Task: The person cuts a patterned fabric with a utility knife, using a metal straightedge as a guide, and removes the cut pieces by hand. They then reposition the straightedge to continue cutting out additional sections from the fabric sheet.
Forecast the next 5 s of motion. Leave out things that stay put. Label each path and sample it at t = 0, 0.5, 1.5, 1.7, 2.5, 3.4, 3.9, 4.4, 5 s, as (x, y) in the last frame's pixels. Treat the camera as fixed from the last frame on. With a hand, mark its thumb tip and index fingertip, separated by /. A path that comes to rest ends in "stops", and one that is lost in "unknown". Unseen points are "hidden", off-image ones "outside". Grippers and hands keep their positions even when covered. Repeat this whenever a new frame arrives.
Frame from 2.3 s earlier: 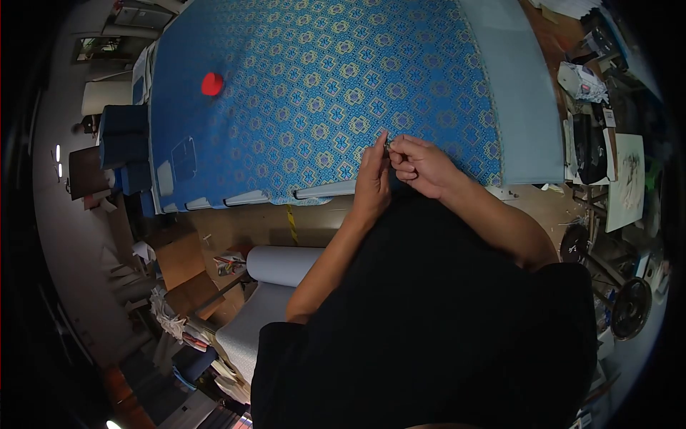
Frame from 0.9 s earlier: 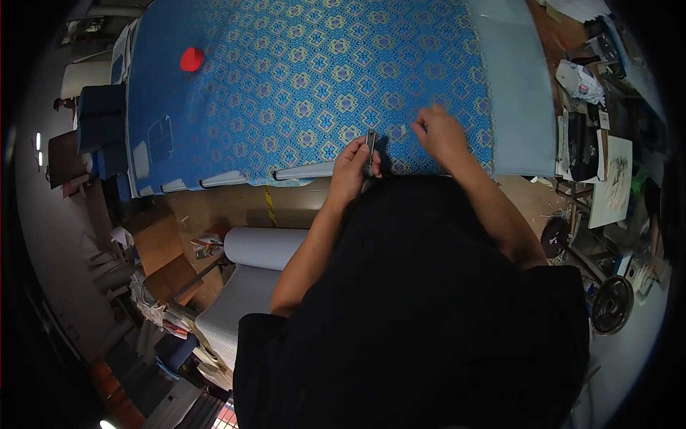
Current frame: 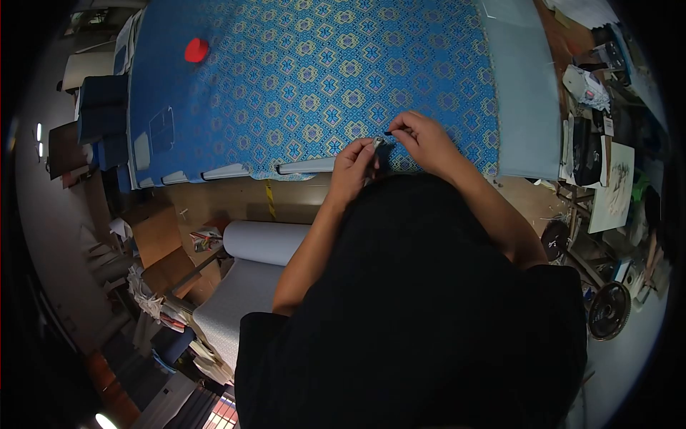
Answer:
gray utility knife: (375, 150) (379, 151) (381, 156) (382, 157) (386, 160) (389, 164) (373, 162) (366, 154) (375, 149)
left hand: (370, 146)/(378, 144) (375, 148)/(382, 148) (375, 151)/(381, 157) (379, 154)/(384, 158) (380, 157)/(391, 153) (382, 165)/(392, 153) (371, 155)/(380, 142) (364, 144)/(372, 130) (372, 144)/(379, 126)
right hand: (396, 131)/(394, 128) (396, 138)/(396, 132) (395, 148)/(397, 143) (396, 150)/(398, 145) (396, 152)/(398, 148) (397, 155)/(399, 152) (435, 109)/(434, 105) (435, 127)/(434, 121) (398, 136)/(385, 134)

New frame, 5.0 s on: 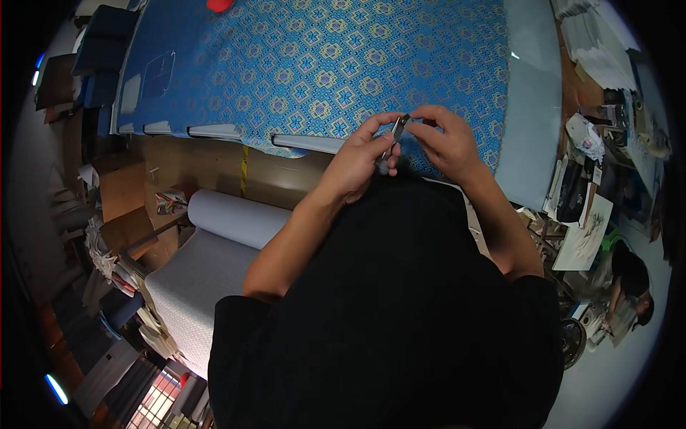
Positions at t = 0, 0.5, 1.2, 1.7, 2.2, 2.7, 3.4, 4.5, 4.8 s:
gray utility knife: (393, 137) (397, 134) (415, 128) (398, 116) (406, 104) (353, 154) (238, 204) (157, 186) (148, 140)
left hand: (393, 132)/(401, 117) (396, 136)/(404, 119) (409, 130)/(416, 115) (397, 115)/(399, 97) (407, 106)/(407, 88) (352, 155)/(346, 136) (235, 207)/(232, 195) (156, 188)/(159, 181) (149, 140)/(151, 139)
right hand: (419, 131)/(410, 125) (413, 132)/(411, 125) (428, 122)/(431, 122) (589, 203)/(588, 205) (636, 245)/(629, 238) (575, 285)/(572, 259) (179, 314)/(164, 292) (141, 172)/(145, 167) (145, 148)/(147, 138)

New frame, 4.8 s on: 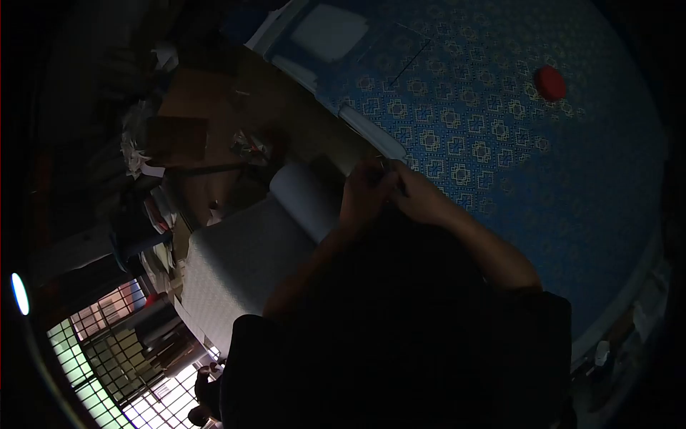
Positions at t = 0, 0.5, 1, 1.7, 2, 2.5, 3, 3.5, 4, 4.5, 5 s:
gray utility knife: (386, 172) (478, 129) (458, 129) (445, 132) (444, 131) (435, 137) stops
clear plastic template with center line: (402, 62) (402, 62) (410, 76) (416, 90) stops
left hand: (391, 176)/(386, 171) (368, 66)/(371, 47) (365, 86)/(377, 68) (369, 98)/(380, 80) (370, 99)/(378, 82) (371, 98)/(380, 80) stops
right hand: (384, 190)/(382, 165) (467, 127)/(483, 117) (431, 118)/(449, 120) (410, 135)/(431, 120) (412, 134)/(432, 119) (407, 130)/(431, 121) (408, 131)/(439, 125) stops

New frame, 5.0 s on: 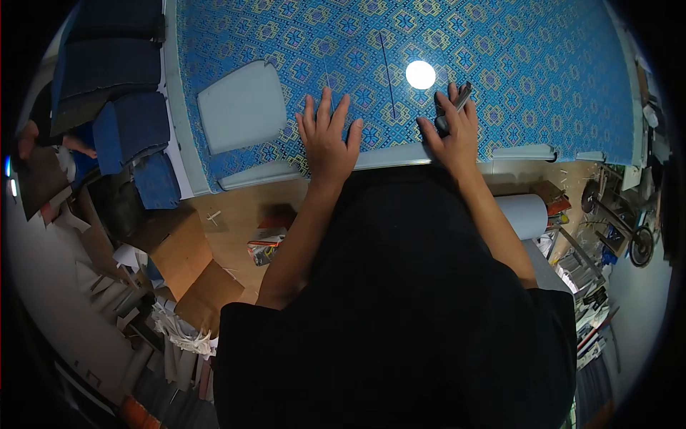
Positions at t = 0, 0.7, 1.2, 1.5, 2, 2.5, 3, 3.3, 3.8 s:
gray utility knife: (456, 106) (456, 106) (456, 107) (455, 107) (456, 106) (456, 105) (456, 105) (456, 106) (494, 137)
right hand: (423, 120)/(440, 94) (423, 121)/(440, 95) (423, 121)/(440, 95) (423, 121)/(439, 95) (423, 120)/(440, 95) (423, 120)/(440, 95) (423, 121)/(441, 95) (423, 121)/(441, 96) (474, 126)/(479, 109)

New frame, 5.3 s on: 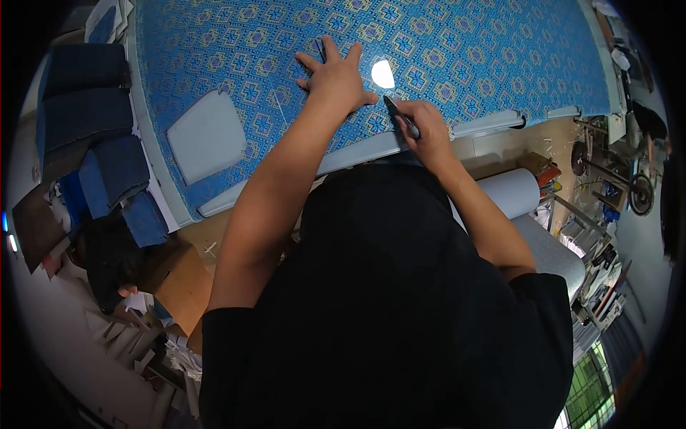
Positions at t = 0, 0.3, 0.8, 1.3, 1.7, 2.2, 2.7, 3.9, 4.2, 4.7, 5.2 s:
gray utility knife: (402, 117) (412, 108) (418, 101) (415, 101) (414, 101) (417, 101) (419, 102) (408, 111) (406, 110) (407, 100) (398, 49)
right hand: (399, 117)/(399, 107) (409, 113)/(404, 100) (425, 110)/(411, 99) (423, 111)/(407, 97) (416, 108)/(407, 98) (413, 108)/(406, 100) (413, 110)/(401, 97) (400, 109)/(410, 104) (399, 109)/(409, 104) (399, 98)/(409, 93) (391, 52)/(396, 45)

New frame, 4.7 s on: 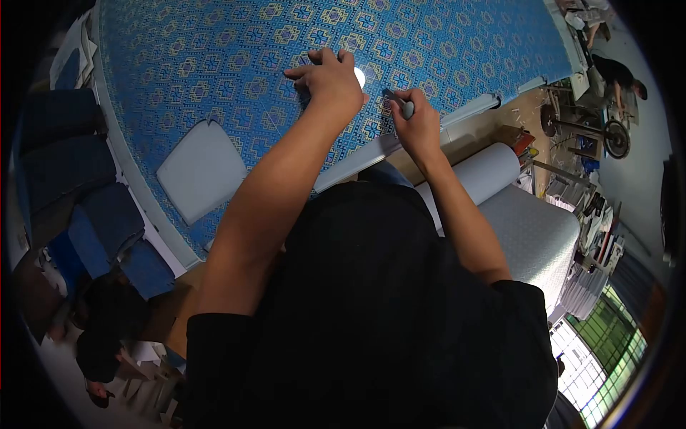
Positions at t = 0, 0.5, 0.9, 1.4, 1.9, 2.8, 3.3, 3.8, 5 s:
gray utility knife: (399, 103) (382, 56) (369, 38) (368, 35) (357, 25) (363, 43) (354, 44) (359, 38) (334, 26)
left hand: (359, 95)/(337, 50) (359, 94)/(336, 49) (357, 95)/(336, 51) (358, 99)/(338, 54) (357, 102)/(344, 59) (357, 99)/(340, 58) (357, 99)/(341, 55) (357, 100)/(328, 56) (361, 99)/(324, 60)
right hand: (391, 102)/(400, 96) (377, 59)/(380, 52) (364, 44)/(365, 35) (369, 40)/(365, 32) (362, 32)/(353, 32) (355, 44)/(359, 37) (346, 45)/(357, 40) (356, 38)/(359, 29) (336, 35)/(328, 31)

